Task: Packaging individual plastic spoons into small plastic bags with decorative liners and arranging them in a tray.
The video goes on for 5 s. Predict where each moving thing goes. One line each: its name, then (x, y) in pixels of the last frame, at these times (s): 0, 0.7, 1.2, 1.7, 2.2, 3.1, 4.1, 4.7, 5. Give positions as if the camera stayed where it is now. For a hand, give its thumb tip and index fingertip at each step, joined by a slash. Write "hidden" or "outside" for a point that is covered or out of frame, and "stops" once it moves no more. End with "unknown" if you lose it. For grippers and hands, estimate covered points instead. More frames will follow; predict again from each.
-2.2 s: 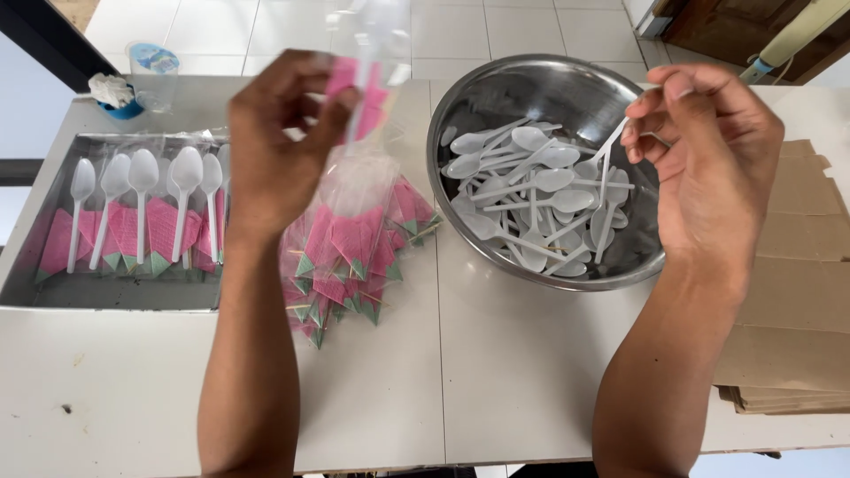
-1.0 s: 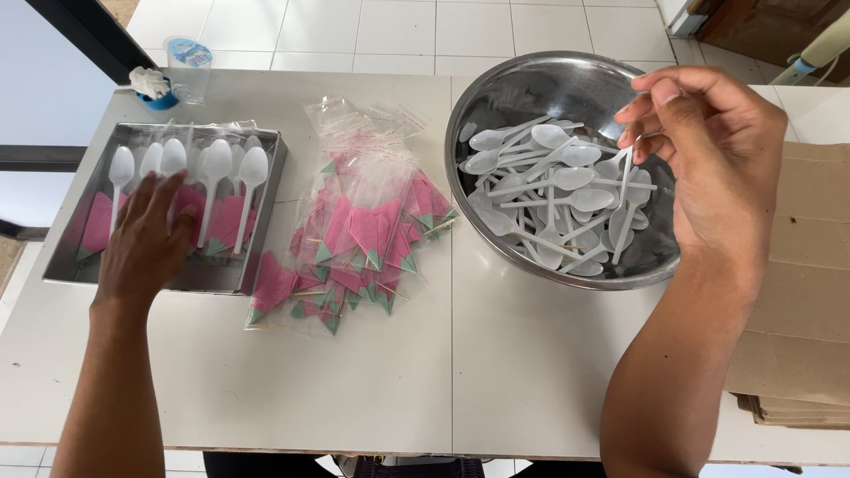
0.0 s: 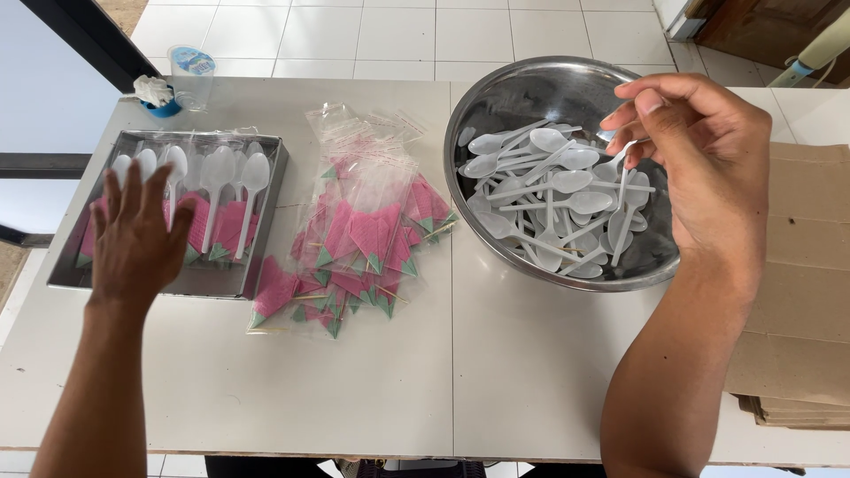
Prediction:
clear bag with pink liner: (343, 206) (357, 195) (406, 154) (479, 121) (469, 109) (482, 145) (489, 126) (487, 114) (482, 114)
left hand: (189, 199)/(169, 165) (379, 205)/(358, 197) (406, 149)/(417, 151) (469, 120)/(480, 128) (466, 136)/(470, 134) (457, 146)/(469, 149) (484, 127)/(494, 87) (465, 130)/(477, 84) (465, 130)/(475, 83)
right hand: (642, 89)/(622, 99) (650, 92)/(626, 96) (605, 102)/(586, 106) (562, 119)/(545, 115) (528, 138)/(529, 93) (511, 151)/(493, 146) (520, 137)/(495, 111) (598, 105)/(582, 87) (594, 186)/(580, 182)

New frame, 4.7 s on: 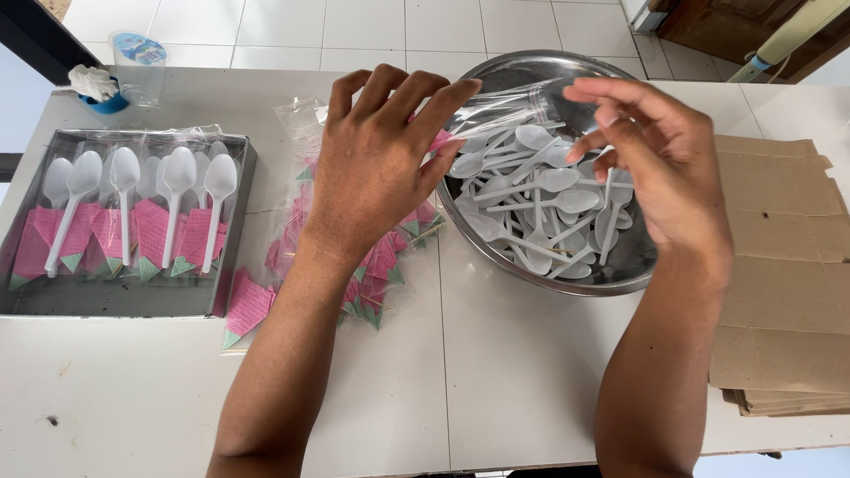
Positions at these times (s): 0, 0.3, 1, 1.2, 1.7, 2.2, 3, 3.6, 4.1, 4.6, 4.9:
clear bag with pink liner: (478, 117) (473, 116) (478, 121) (478, 121) (463, 110) (463, 109) (479, 128) (471, 134) (494, 140) (511, 130) (512, 133)
white plastic spoon: (531, 185) (531, 185) (531, 185) (535, 183) (597, 126) (638, 94) (506, 129) (472, 138) (490, 148) (527, 137) (523, 138)
left hand: (453, 134)/(469, 84) (454, 133)/(466, 83) (463, 136)/(468, 88) (462, 137)/(468, 90) (451, 132)/(453, 75) (447, 130)/(448, 77) (474, 152)/(482, 96) (477, 153)/(483, 97) (491, 164)/(501, 99) (452, 168)/(455, 97) (425, 130)/(445, 129)
right hand: (598, 108)/(579, 88) (581, 187)/(566, 182) (579, 191)/(565, 194) (577, 183)/(575, 174) (667, 108)/(670, 102) (745, 84)/(763, 78) (577, 101)/(592, 101) (549, 116)/(548, 103) (517, 145)/(559, 62) (565, 114)/(589, 77) (564, 110)/(586, 86)

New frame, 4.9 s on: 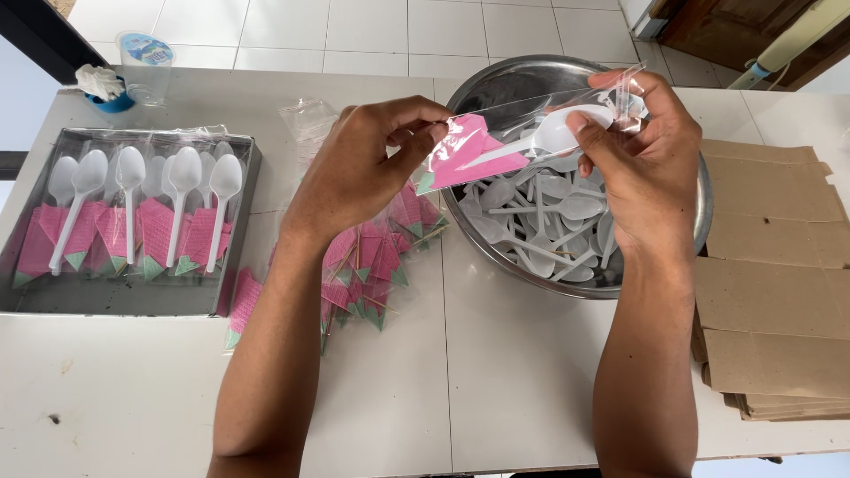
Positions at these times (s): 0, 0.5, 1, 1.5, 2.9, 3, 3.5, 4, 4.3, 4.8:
clear bag with pink liner: (521, 135) (502, 149) (505, 138) (519, 146) (82, 210) (86, 209) (85, 202) stops
white plastic spoon: (531, 141) (509, 151) (509, 141) (526, 148) (84, 196) (88, 198) (90, 187) stops
clear bag with pink liner: hidden hidden hidden hidden hidden hidden (349, 217) (356, 203) (383, 194) (523, 136)
left hand: (434, 132)/(454, 131) (451, 172)/(454, 168) (446, 163)/(455, 158) (477, 173)/(447, 180) (95, 222)/(81, 212) (101, 216)/(74, 190) (136, 203)/(111, 175) (345, 221)/(317, 208) (339, 206)/(324, 195) (474, 187)/(485, 82)
right hand: (571, 114)/(594, 90) (551, 129)/(564, 113) (538, 169)/(590, 55) (577, 115)/(582, 122) (651, 108)/(635, 96) (648, 113)/(634, 94) (628, 141)/(610, 116) (634, 139)/(619, 117) (631, 137)/(613, 115) (553, 146)/(548, 92)

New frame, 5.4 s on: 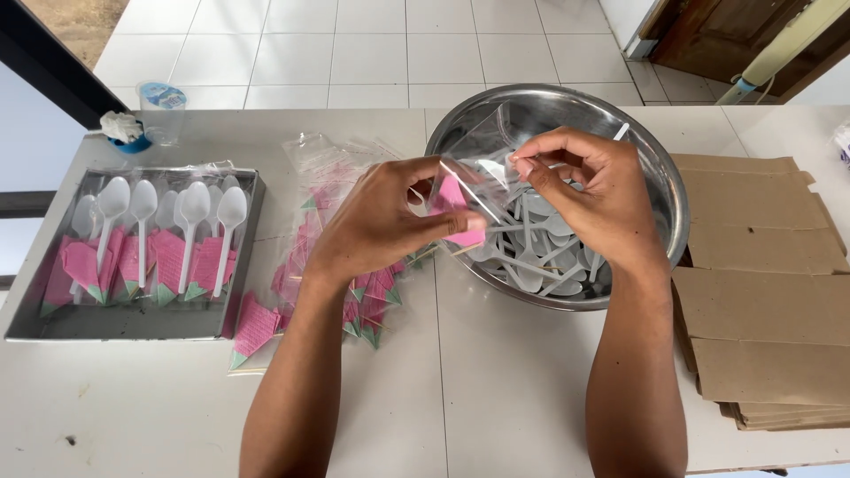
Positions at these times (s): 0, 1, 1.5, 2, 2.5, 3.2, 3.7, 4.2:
clear bag with pink liner: (471, 186) (467, 151) (458, 163) (469, 166) (471, 150) (468, 147) (460, 143) (449, 135)
left hand: (481, 222)/(483, 194) (445, 174)/(456, 184) (458, 180)/(455, 182) (472, 197)/(464, 182) (498, 206)/(476, 104) (453, 172)/(480, 122) (442, 167)/(467, 121) (433, 158)/(451, 113)
right hand: (521, 164)/(515, 159) (536, 131)/(558, 98) (485, 170)/(488, 142) (481, 181)/(472, 181) (492, 168)/(470, 140) (495, 164)/(469, 145) (541, 158)/(518, 131) (555, 218)/(550, 229)

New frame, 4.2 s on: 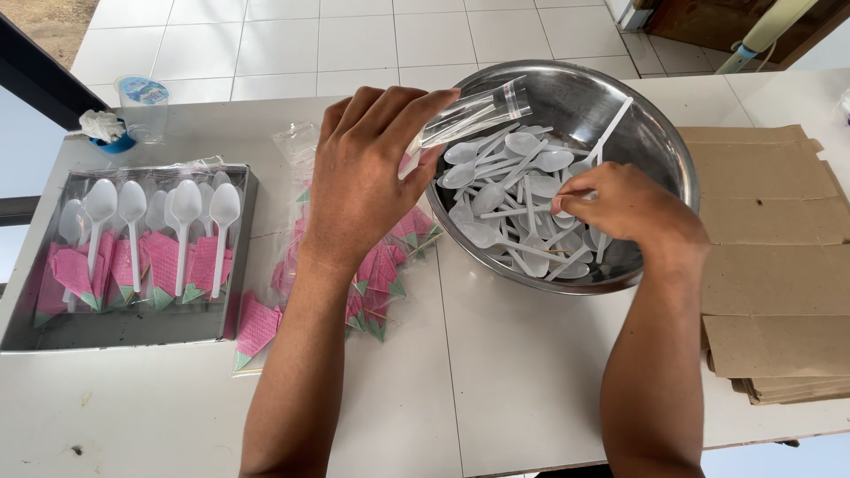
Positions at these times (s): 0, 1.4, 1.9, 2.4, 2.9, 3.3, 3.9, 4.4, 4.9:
clear bag with pink liner: (452, 122) (355, 96) (374, 101) (388, 92) (411, 105) (429, 115) (427, 115) (444, 134) (450, 141)
white plastic spoon: hidden hidden hidden (534, 174) (560, 124) (625, 86) (579, 99) (551, 121) (514, 141)
left hand: (431, 147)/(449, 98) (363, 94)/(344, 35) (383, 105)/(368, 45) (399, 115)/(386, 57) (410, 134)/(408, 80) (424, 143)/(428, 89) (426, 147)/(427, 84) (437, 167)/(452, 108) (440, 173)/(462, 118)
right hand: (560, 203)/(555, 215) (549, 266)/(542, 260) (528, 220)/(529, 221) (536, 201)/(531, 205) (576, 132)/(558, 126) (629, 93)/(627, 82) (617, 102)/(590, 87) (562, 113)/(561, 94) (556, 111)/(572, 85)

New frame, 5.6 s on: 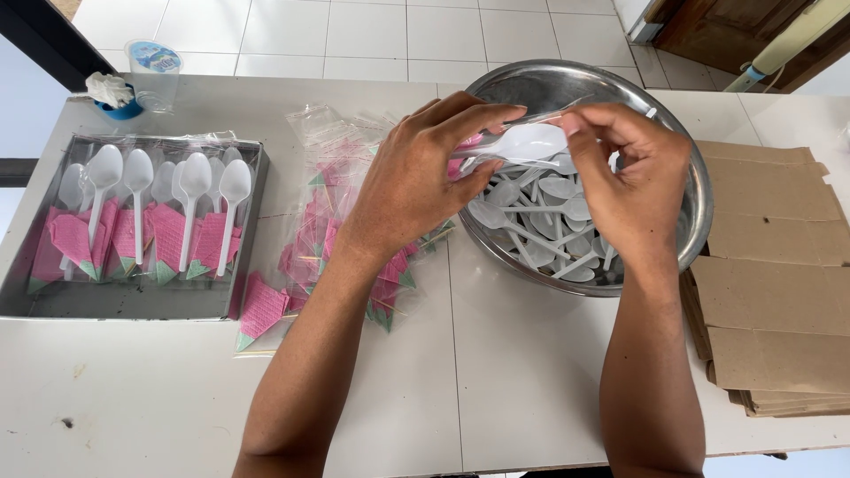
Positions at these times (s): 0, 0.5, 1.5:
left hand: (489, 166)/(522, 110) (487, 159)/(516, 101) (489, 164)/(488, 151)
right hand: (568, 119)/(563, 118) (559, 122)/(560, 114) (581, 122)/(599, 110)

